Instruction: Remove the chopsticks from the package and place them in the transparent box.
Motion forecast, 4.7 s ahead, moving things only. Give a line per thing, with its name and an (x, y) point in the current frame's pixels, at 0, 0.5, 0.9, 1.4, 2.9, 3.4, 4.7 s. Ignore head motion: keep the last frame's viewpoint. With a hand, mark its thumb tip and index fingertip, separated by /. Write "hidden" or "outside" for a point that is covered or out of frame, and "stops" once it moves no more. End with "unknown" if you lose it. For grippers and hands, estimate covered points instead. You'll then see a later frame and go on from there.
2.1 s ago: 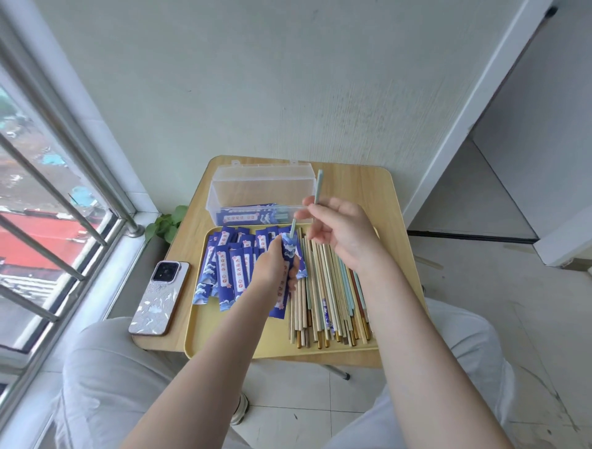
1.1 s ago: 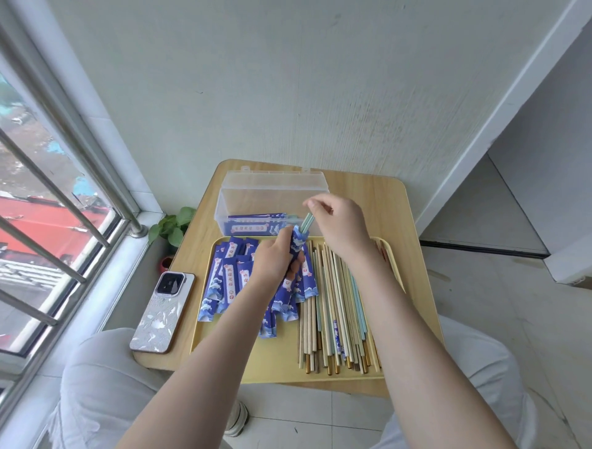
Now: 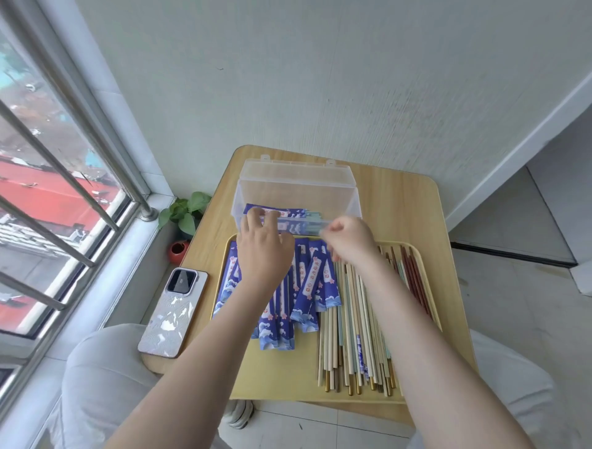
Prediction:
blue paper chopstick sleeve: (310, 282) (304, 268) (344, 279) (333, 286) (335, 287) (333, 275) (327, 327)
light wooden chopstick: hidden hidden hidden hidden (355, 310) (347, 293) (435, 253)
left hand: (281, 231)/(276, 217) (287, 267)/(288, 258) (342, 284)/(326, 283) (345, 290)/(326, 316) (353, 289)/(332, 307) (345, 267)/(352, 275) (355, 292)/(364, 310)
right hand: (325, 231)/(325, 239) (311, 275)/(324, 284) (356, 270)/(359, 265) (356, 318)/(356, 304) (351, 305)/(362, 307) (351, 298)/(349, 300) (462, 242)/(440, 246)

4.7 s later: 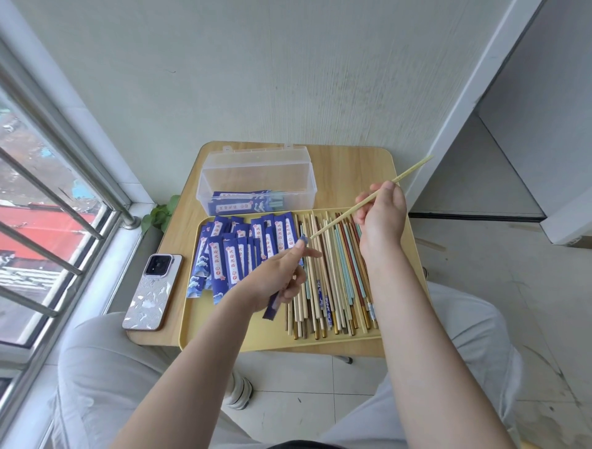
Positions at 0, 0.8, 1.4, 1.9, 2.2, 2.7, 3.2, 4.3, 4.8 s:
blue paper chopstick sleeve: (286, 278) (293, 277) (289, 282) (295, 289) (300, 289) (300, 290) (300, 291) (294, 263) (282, 296)
light wooden chopstick: (369, 199) (321, 217) (300, 252) (303, 256) (309, 256) (309, 256) (308, 258) (283, 223) (300, 273)
light wooden chopstick: hidden hidden hidden hidden hidden (327, 269) (327, 275) (330, 230) (361, 213)
left hand: (304, 242)/(318, 260) (302, 232)/(316, 269) (297, 247)/(304, 262) (298, 254)/(307, 263) (304, 254)/(312, 263) (304, 254)/(315, 263) (303, 256)/(314, 267) (281, 234)/(300, 236) (299, 262)/(309, 279)
right hand: (389, 186)/(371, 192) (323, 204)/(312, 215) (334, 217)/(335, 204) (334, 260)/(338, 266) (339, 266)/(344, 246) (333, 263)/(339, 257) (328, 260)/(334, 267) (326, 230)/(320, 229) (370, 208)/(356, 207)

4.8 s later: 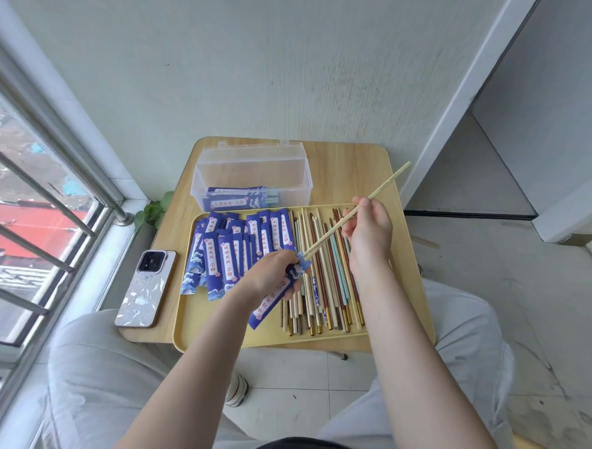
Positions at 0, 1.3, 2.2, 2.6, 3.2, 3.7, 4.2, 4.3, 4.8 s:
blue paper chopstick sleeve: (278, 292) (244, 198) (235, 191) stops
light wooden chopstick: (296, 268) (277, 189) hidden hidden hidden hidden hidden hidden hidden
light wooden chopstick: (357, 208) (277, 192) hidden hidden hidden hidden hidden hidden hidden
blue paper chopstick sleeve: hidden hidden (266, 254) (266, 254) (274, 257) (298, 272) (296, 257) (290, 243) (249, 236)
mint green chopstick: hidden hidden hidden hidden hidden (364, 254) (333, 237) (328, 233) (310, 241)
left hand: (294, 257)/(304, 275) (258, 184)/(266, 190) (234, 215)/(233, 226) (245, 247)/(242, 249) (273, 222)/(280, 224) (299, 230)/(311, 252) (286, 225)/(299, 233) (281, 223)/(288, 229) (236, 215)/(236, 215)
right hand: (366, 203)/(352, 202) (323, 175)/(320, 170) (272, 209)/(277, 220) (261, 253)/(272, 251) (283, 247)/(278, 254) (348, 258)/(354, 251) (330, 236)/(327, 233) (328, 230)/(324, 226) (327, 241)/(321, 243)

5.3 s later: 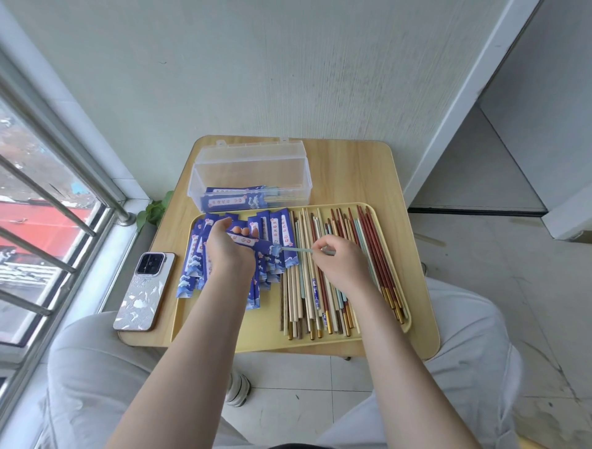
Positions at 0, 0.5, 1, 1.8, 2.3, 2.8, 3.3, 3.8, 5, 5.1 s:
blue paper chopstick sleeve: (249, 243) (282, 238) (302, 243) (295, 277) (296, 277) (286, 285) (281, 289) (282, 281) (235, 191) (235, 191)
mint green chopstick: (291, 249) (287, 240) (309, 238) (299, 263) (300, 264) (288, 271) (287, 275) (287, 260) hidden hidden
mint green chopstick: hidden hidden (339, 275) (330, 266) (328, 259) (329, 209) (323, 204) (289, 258) hidden hidden
left hand: (237, 221)/(236, 224) (269, 221)/(277, 224) (307, 238)/(301, 251) (298, 245)/(315, 260) (299, 246)/(316, 262) (283, 234)/(304, 260) (291, 237)/(303, 271) (290, 227)/(302, 260) (239, 215)/(232, 182) (237, 214)/(237, 195)
right hand: (315, 248)/(311, 251) (301, 246)/(298, 242) (332, 227)/(332, 221) (334, 264)/(337, 264) (324, 260)/(331, 266) (323, 209)/(318, 207) (323, 195)/(315, 211) (305, 206)/(297, 197) (279, 173)/(274, 172) (282, 183)/(278, 185)

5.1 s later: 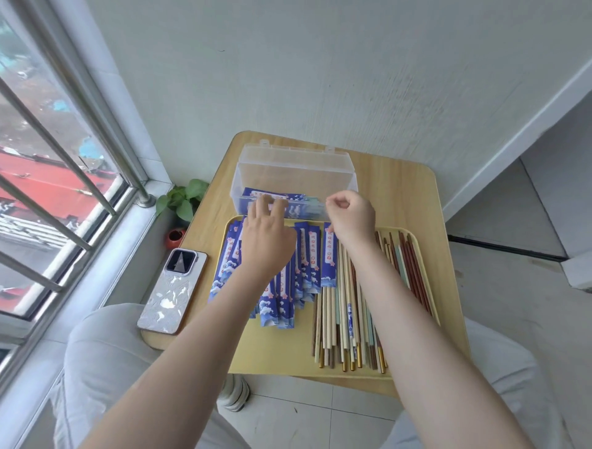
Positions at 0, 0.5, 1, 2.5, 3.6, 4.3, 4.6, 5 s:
blue paper chopstick sleeve: (328, 255) (324, 255) (330, 259) (349, 304) (339, 310) (350, 311) stops
mint green chopstick: hidden hidden hidden (365, 290) (385, 250) (349, 294) (346, 297) (345, 297)
mint green chopstick: hidden hidden hidden (416, 300) hidden (410, 292) (403, 290) (391, 293)
left hand: (281, 226)/(283, 205) (295, 269)/(292, 276) (303, 255)/(299, 247) (359, 277)/(355, 287) (369, 294)/(352, 299) (360, 279)/(359, 281) (356, 282)/(355, 282) (355, 283)/(352, 282)
right hand: (334, 201)/(328, 202) (321, 269)/(338, 260) (350, 260)/(344, 266) (369, 297)/(373, 287) (374, 249)/(367, 264) (410, 294)/(415, 290) (404, 290)/(412, 285) (392, 287)/(404, 289)

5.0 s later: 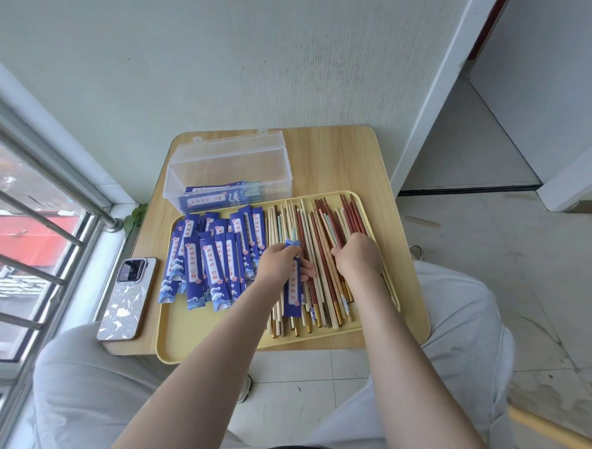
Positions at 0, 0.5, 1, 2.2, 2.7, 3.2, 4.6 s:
blue paper chopstick sleeve: (292, 280) (292, 279) (286, 268) (271, 279) (269, 270) (258, 225) (200, 187)
mint green chopstick: (292, 266) (292, 265) (287, 253) (276, 263) (272, 256) (263, 216) (213, 185)
mint green chopstick: (339, 252) (327, 249) hidden (316, 191) (279, 238) (265, 218) (213, 188)
reddish brown chopstick: (341, 243) (329, 240) (315, 238) hidden hidden hidden hidden
left hand: (298, 250)/(298, 250) (297, 249)/(300, 250) (290, 236)/(298, 240) (277, 245)/(293, 258) (271, 236)/(289, 247) (258, 212)/(272, 225) (218, 239)/(210, 250)
right hand: (338, 247)/(352, 246) (324, 246)/(333, 256) (311, 240)/(316, 253) (321, 188)/(313, 191) (289, 217)/(291, 216) (285, 191)/(282, 192) (233, 252)/(252, 250)

